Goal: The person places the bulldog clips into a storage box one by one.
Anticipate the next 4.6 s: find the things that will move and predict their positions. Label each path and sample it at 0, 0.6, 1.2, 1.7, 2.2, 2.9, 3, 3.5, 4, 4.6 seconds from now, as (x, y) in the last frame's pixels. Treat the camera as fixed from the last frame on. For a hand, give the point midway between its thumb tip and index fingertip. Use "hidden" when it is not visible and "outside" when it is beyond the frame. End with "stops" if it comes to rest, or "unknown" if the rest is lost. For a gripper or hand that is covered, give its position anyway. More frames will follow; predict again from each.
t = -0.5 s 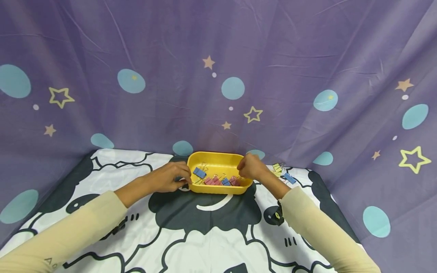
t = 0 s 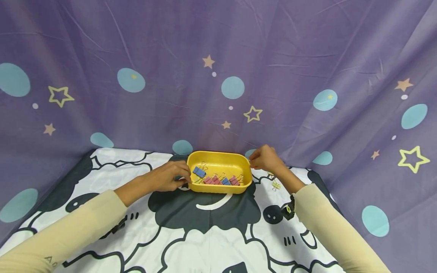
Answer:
small yellow bulldog clip: (277, 185) (277, 185) (277, 185) (277, 186) (276, 187) (273, 184) (272, 184) (269, 175) (262, 164) (250, 156)
right hand: (244, 161) (260, 169) (272, 181) (274, 186) (272, 185) (272, 183) (271, 183) (268, 172) (263, 160) (250, 153)

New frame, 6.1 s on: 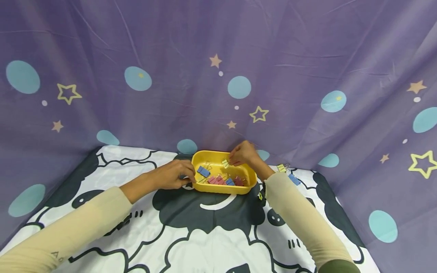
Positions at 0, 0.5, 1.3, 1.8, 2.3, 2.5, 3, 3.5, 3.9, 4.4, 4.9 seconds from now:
small yellow bulldog clip: (225, 164) (217, 166) stops
right hand: (225, 159) (215, 160) (227, 155) (240, 156) (257, 156) (261, 158) (272, 169) (276, 173) (275, 174) (277, 175) (274, 172)

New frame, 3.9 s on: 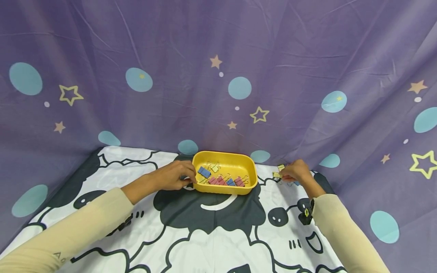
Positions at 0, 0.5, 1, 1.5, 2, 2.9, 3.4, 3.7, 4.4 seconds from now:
yellow bulldog clip: (277, 175) (275, 176) (272, 175) (268, 166) (262, 156) (241, 157) (232, 164) (226, 167) (220, 171)
right hand: (276, 174) (278, 175) (275, 172) (271, 162) (264, 152) (243, 152) (233, 159) (227, 161) (221, 161)

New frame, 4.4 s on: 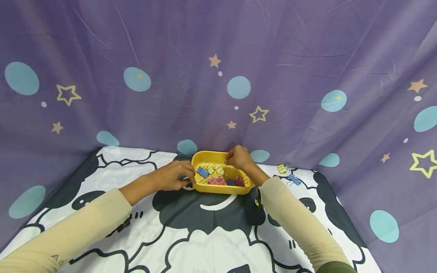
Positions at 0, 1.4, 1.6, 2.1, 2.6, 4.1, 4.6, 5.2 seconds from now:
blue bulldog clip: (295, 180) (295, 180) (295, 180) (295, 180) (295, 180) (291, 180) (286, 176) (277, 168)
right hand: (220, 161) (256, 155) (262, 156) (274, 160) (288, 174) (293, 178) (289, 173) (279, 164)

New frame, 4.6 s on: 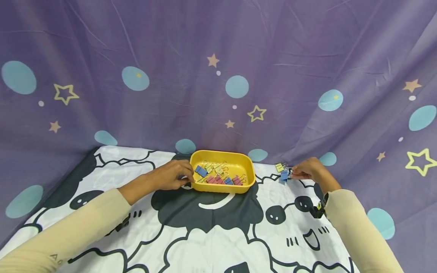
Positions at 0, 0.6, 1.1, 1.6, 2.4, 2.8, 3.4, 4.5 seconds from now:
blue bulldog clip: (284, 175) (275, 167) (267, 161) (259, 157) (241, 160) (237, 164) (231, 167) (227, 168)
right hand: (287, 172) (277, 164) (271, 156) (263, 153) (244, 154) (239, 157) (231, 160) (245, 156)

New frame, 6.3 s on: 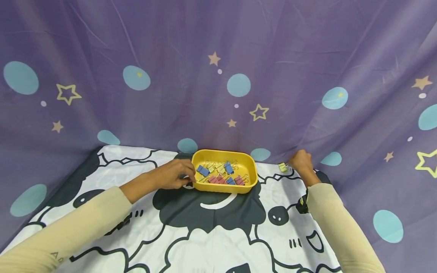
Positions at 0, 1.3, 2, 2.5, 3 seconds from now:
yellow bulldog clip: (283, 168) (274, 161) (257, 157) (247, 163) (241, 164)
right hand: (287, 163) (275, 157) (258, 154) (247, 158) (242, 158)

